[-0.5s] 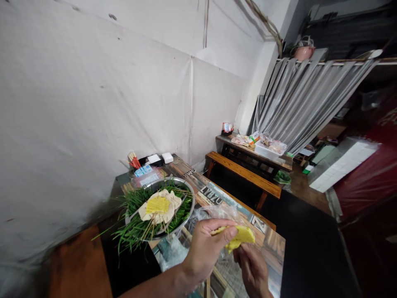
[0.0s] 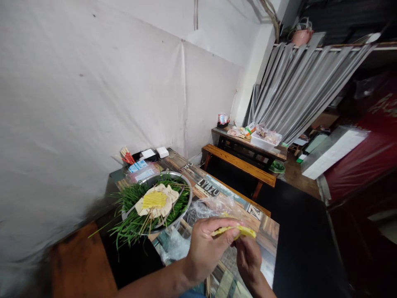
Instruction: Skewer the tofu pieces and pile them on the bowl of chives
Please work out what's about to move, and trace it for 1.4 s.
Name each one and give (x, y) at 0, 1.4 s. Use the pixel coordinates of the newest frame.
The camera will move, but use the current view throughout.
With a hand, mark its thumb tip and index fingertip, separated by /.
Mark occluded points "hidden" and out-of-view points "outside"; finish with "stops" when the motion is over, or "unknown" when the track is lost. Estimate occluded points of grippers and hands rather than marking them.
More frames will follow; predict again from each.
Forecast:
yellow scored tofu piece: (236, 231) (173, 206)
left hand: (238, 231)/(243, 229) (173, 206)/(173, 206)
right hand: (238, 241)/(232, 247) (189, 238)/(187, 240)

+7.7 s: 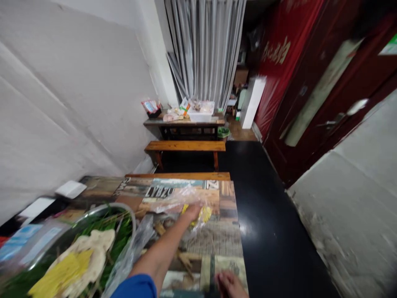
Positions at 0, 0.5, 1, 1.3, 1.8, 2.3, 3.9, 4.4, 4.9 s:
yellow scored tofu piece: hidden (185, 223) (162, 241) (140, 259) (149, 282) (142, 264) (111, 247) (114, 247) (107, 253)
bamboo skewer: hidden hidden (204, 247) (183, 267) (156, 214) hidden hidden hidden (175, 278)

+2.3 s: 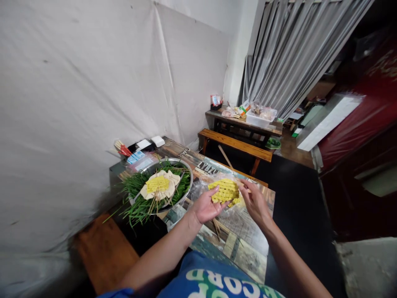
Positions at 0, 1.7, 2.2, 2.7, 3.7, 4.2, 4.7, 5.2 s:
yellow scored tofu piece: (223, 190) (216, 169) (217, 171) (219, 170) (221, 172) (219, 173) (221, 172) (224, 170)
left hand: (219, 188)/(226, 185) (219, 172)/(218, 165) (218, 174)/(218, 167) (223, 176)/(220, 165) (225, 176)/(221, 166) (219, 174)/(217, 173) (221, 173)/(220, 170) (225, 171)/(226, 171)

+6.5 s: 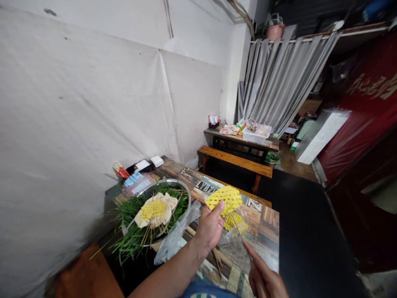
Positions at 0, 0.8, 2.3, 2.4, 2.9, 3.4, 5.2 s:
yellow scored tofu piece: (224, 199) (223, 202) (228, 203) (227, 204) (228, 207) (224, 205) (155, 214)
bamboo skewer: (239, 232) (237, 231) (239, 226) (240, 226) (239, 228) (235, 223) (150, 225)
left hand: (225, 202)/(226, 195) (220, 197)/(223, 192) (223, 197)/(226, 191) (219, 193)/(224, 190) (225, 198)/(225, 194) (214, 194)/(221, 194) (126, 221)/(123, 215)
right hand: (253, 262)/(244, 242) (252, 262)/(241, 241) (255, 256)/(243, 237) (256, 257)/(244, 238) (255, 260)/(243, 240) (246, 241)/(239, 230) (148, 227)/(150, 232)

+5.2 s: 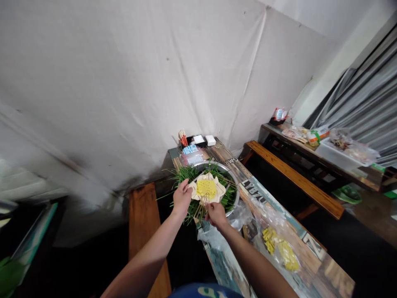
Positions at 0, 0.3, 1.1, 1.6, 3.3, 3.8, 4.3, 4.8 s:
yellow scored tofu piece: hidden hidden hidden hidden (288, 237) (291, 240) (292, 240) (327, 239)
bunch of bamboo skewers: (246, 234) (251, 246) (261, 257) (259, 256) (247, 258) stops
left hand: (194, 188)/(191, 181) (239, 223)/(243, 223) (260, 233)/(259, 236) (267, 262)/(264, 261) (300, 243)/(294, 239) (302, 250)/(296, 244) (295, 235)/(294, 235) (321, 233)/(325, 229)
right hand: (207, 203)/(206, 207) (249, 257)/(250, 261) (261, 278)/(260, 282) (265, 253)/(264, 253) outside outside outside outside

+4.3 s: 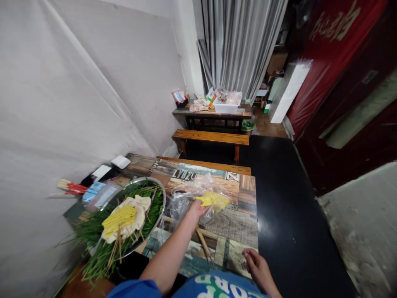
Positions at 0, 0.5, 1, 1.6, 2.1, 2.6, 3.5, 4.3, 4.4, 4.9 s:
yellow scored tofu piece: (205, 200) (173, 203) (155, 207) (162, 201) (168, 201) (166, 205) (170, 209) (175, 214) (175, 215) (180, 220)
bamboo skewer: (238, 250) (194, 234) (176, 240) (177, 241) (184, 240) (188, 239) (194, 237) stops
left hand: (205, 195)/(206, 195) (165, 205)/(174, 195) (139, 204)/(159, 192) (151, 207)/(169, 190) (159, 207)/(176, 190) (163, 214)/(172, 188) (169, 218)/(175, 189) (170, 214)/(180, 195) (173, 216)/(181, 198) (177, 221)/(187, 200)
right hand: (244, 252)/(242, 258) (200, 250)/(197, 242) (186, 261)/(180, 246) (191, 266)/(182, 250) (199, 266)/(189, 249) (204, 266)/(195, 247) (206, 264)/(197, 245) (209, 264)/(199, 246) (208, 265)/(197, 247) (207, 261)/(196, 246)

